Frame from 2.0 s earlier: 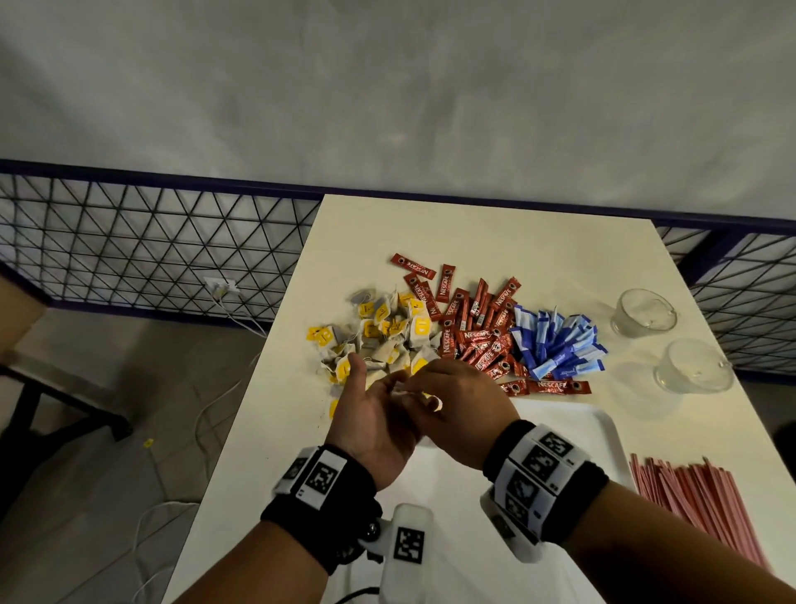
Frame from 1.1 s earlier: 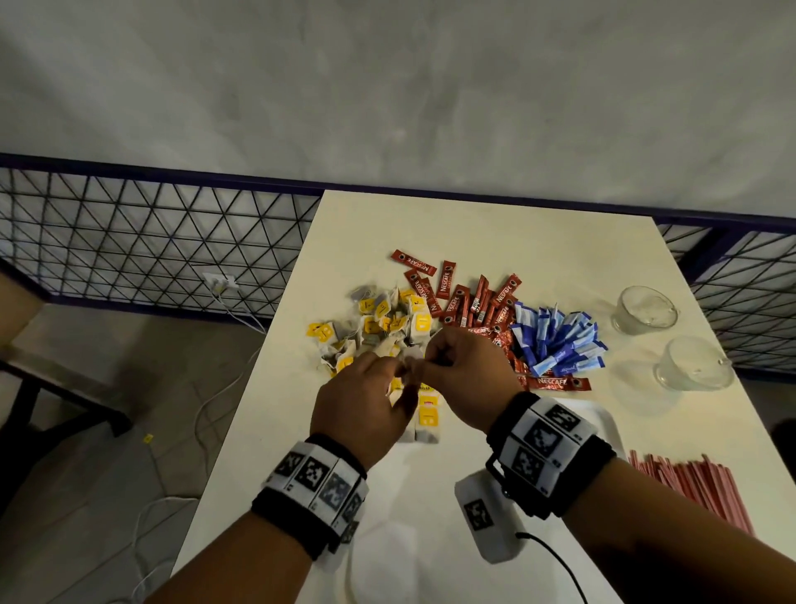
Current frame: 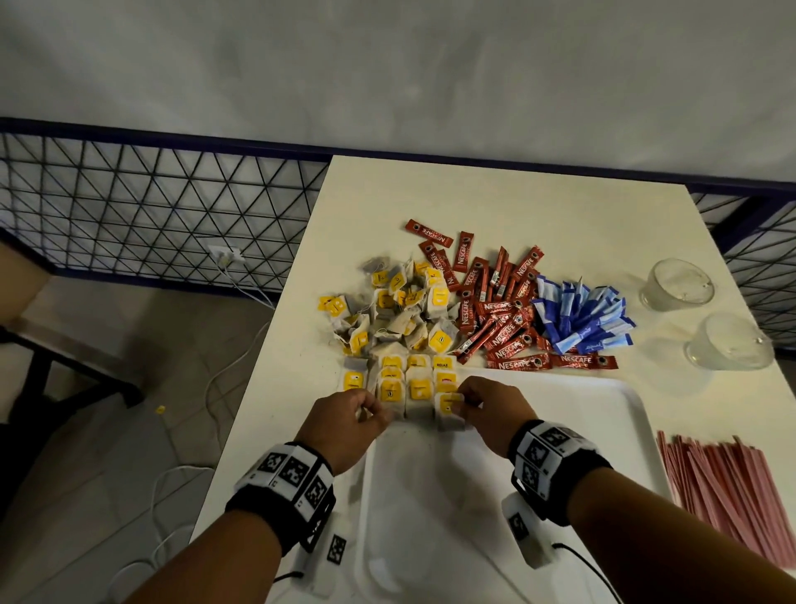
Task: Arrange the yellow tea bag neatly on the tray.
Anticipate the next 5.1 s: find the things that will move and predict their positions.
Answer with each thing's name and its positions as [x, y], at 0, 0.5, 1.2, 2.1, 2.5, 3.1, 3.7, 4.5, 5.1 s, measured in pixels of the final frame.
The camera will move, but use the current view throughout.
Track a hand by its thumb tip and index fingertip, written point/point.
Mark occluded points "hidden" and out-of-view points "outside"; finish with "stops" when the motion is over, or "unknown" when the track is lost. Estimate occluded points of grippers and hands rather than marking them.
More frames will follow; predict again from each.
yellow-tagged tea bag: hidden hidden hidden [408, 392] [418, 378] [418, 368] [419, 406] stops
left hand: [390, 412]/[381, 417] [388, 416]/[379, 422] [396, 411]/[386, 417] [357, 328]/[432, 365] [356, 329]/[425, 358] [428, 371]/[427, 373] [409, 403]/[399, 414] [420, 410]/[415, 383] [421, 410]/[420, 390]
right hand: [453, 403]/[458, 401] [455, 408]/[471, 397] [445, 414]/[436, 389] [405, 417]/[393, 381] [426, 366]/[421, 373] [422, 367]/[426, 354] [455, 413]/[441, 404] [443, 419]/[435, 406] [448, 419]/[438, 406]

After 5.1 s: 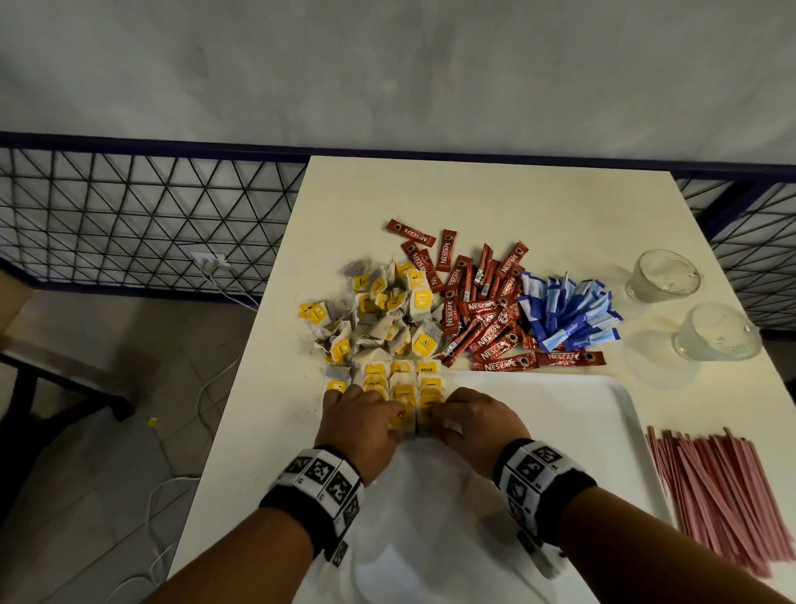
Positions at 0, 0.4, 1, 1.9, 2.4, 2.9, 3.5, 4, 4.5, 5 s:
bunch of yellow-tagged tea bags: hidden [399, 286] hidden hidden hidden hidden [413, 396] [412, 392] [362, 397] [272, 450]
yellow-tagged tea bag: hidden hidden hidden hidden hidden hidden hidden hidden [387, 374] [374, 430]

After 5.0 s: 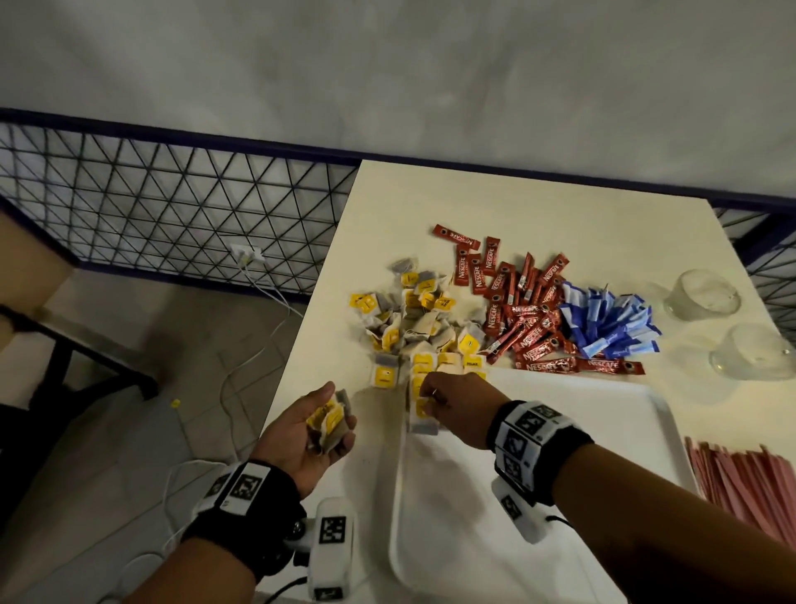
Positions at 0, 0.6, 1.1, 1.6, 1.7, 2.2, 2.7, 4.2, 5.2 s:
bunch of yellow-tagged tea bags: [330, 422] [333, 427] [363, 412] [419, 412] [419, 401] [387, 409] [384, 417] [431, 403] hidden
yellow-tagged tea bag: hidden hidden hidden [433, 423] [446, 414] [485, 430] [480, 421] stops
yellow-tagged tea bag: hidden hidden hidden hidden hidden hidden hidden [456, 386] [452, 419]
left hand: [337, 385]/[344, 394] [340, 390]/[346, 399] [351, 369]/[382, 389] [435, 381]/[439, 371] [433, 381]/[438, 362] [401, 394]/[406, 385] [399, 400]/[400, 390] [423, 356]/[459, 382] [454, 428]/[441, 428]
right hand: [428, 399]/[422, 396] [425, 398]/[426, 396] [399, 395]/[387, 378] [444, 414]/[429, 410] [456, 400]/[447, 392] [485, 416]/[480, 412] [478, 405]/[479, 398] [451, 390]/[450, 379] [488, 418]/[489, 410]

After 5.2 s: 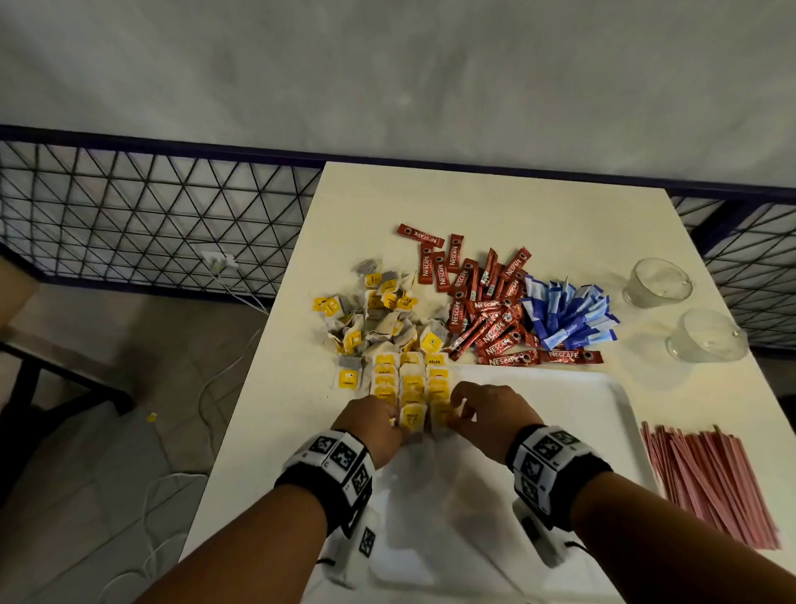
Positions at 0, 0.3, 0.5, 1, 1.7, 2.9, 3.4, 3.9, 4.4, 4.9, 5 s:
bunch of yellow-tagged tea bags: hidden hidden hidden hidden [393, 422] [367, 406] [346, 372] hidden hidden hidden [360, 427]
yellow-tagged tea bag: hidden hidden hidden hidden hidden [382, 386] [382, 360] [381, 414] stops
left hand: [416, 427]/[404, 428] [404, 416]/[397, 408] [412, 427]/[406, 407] [408, 428]/[412, 412] [410, 376]/[409, 403] [379, 346]/[404, 370] [393, 374]/[386, 373] [390, 420]/[378, 425] [382, 419]/[364, 424] [382, 428]/[383, 417] [386, 421]/[384, 419]
right hand: [448, 415]/[450, 407] [455, 429]/[446, 415] [449, 433]/[442, 411] [448, 425]/[436, 407] [418, 386]/[409, 374] [385, 375]/[393, 373] [382, 352]/[394, 351] [421, 413]/[413, 407] [414, 425]/[404, 410] [415, 427]/[408, 414] [413, 421]/[405, 406]

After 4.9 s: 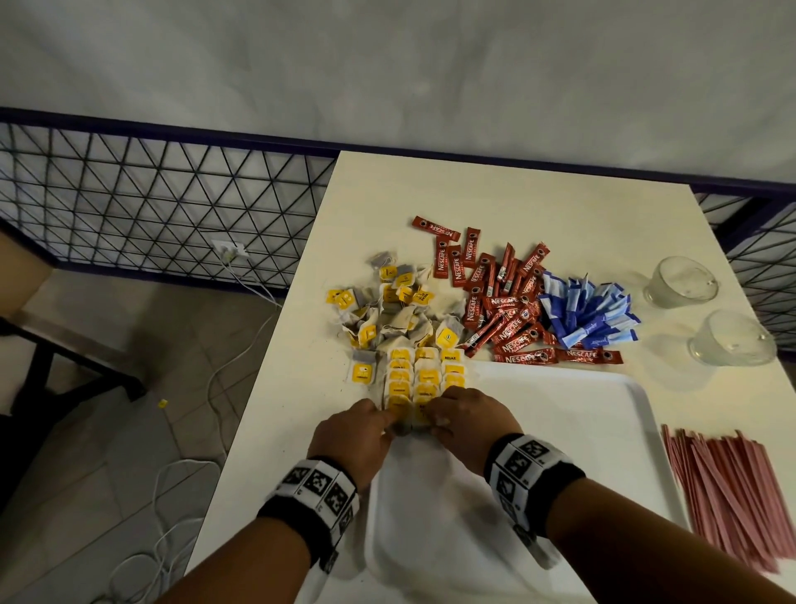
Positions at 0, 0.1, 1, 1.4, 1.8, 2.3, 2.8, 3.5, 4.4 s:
bunch of yellow-tagged tea bags: hidden [375, 422] [378, 400] [386, 409] [392, 417] [369, 433] [381, 432] [400, 430] hidden
yellow-tagged tea bag: hidden hidden [391, 380] [419, 377] [463, 426] [456, 425] [453, 425] [460, 434] [460, 434]
yellow-tagged tea bag: hidden hidden hidden hidden hidden hidden hidden [411, 412] [426, 378]
left hand: [397, 423]/[398, 412] [401, 416]/[400, 415] [379, 327]/[411, 366] [431, 397]/[426, 391] [428, 418]/[423, 415] [401, 431]/[394, 432] [404, 398]/[399, 430] [373, 334]/[445, 393] [443, 393]/[430, 395]
right hand: [431, 424]/[423, 411] [428, 417]/[421, 402] [401, 373]/[392, 366] [414, 363]/[412, 358] [462, 404]/[459, 410] [459, 408]/[459, 405] [453, 435]/[445, 428] [413, 407]/[390, 385] [428, 369]/[427, 370]

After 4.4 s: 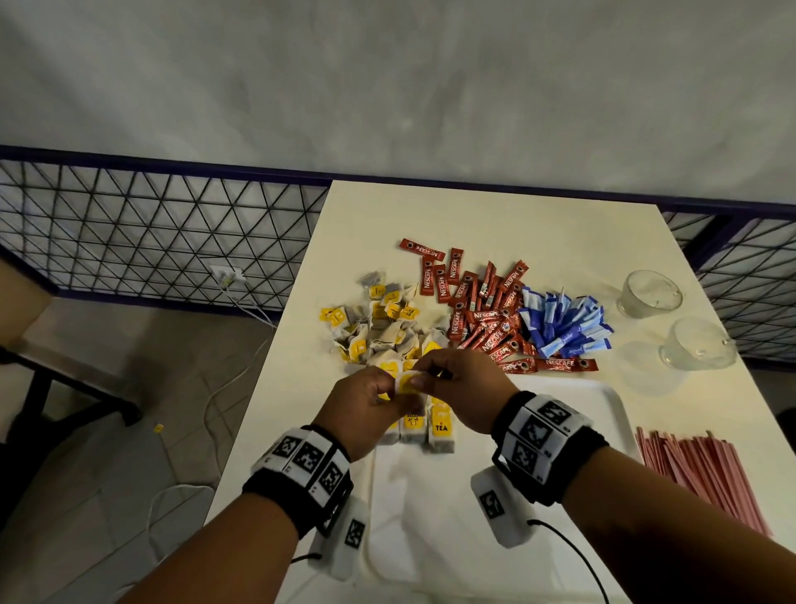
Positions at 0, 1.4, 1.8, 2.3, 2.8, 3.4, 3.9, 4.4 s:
bunch of yellow-tagged tea bags: hidden hidden [386, 417] hidden hidden hidden [353, 384] hidden
yellow-tagged tea bag: [408, 384] [417, 429] stops
yellow-tagged tea bag: hidden hidden hidden [392, 385] [388, 377] [387, 358] [377, 368] [378, 426]
left hand: [425, 398]/[415, 401] [408, 420]/[403, 412] [377, 355]/[402, 401] [327, 334]/[406, 362] [329, 337]/[400, 361] [392, 363]/[386, 374] [391, 381]/[385, 376] [376, 430]/[370, 436]
right hand: [411, 376]/[411, 378] [448, 434]/[437, 424] [440, 408]/[435, 400] [393, 399]/[395, 395] [397, 372]/[391, 367] [386, 356]/[400, 363] [387, 360]/[388, 366] [433, 417]/[426, 412]

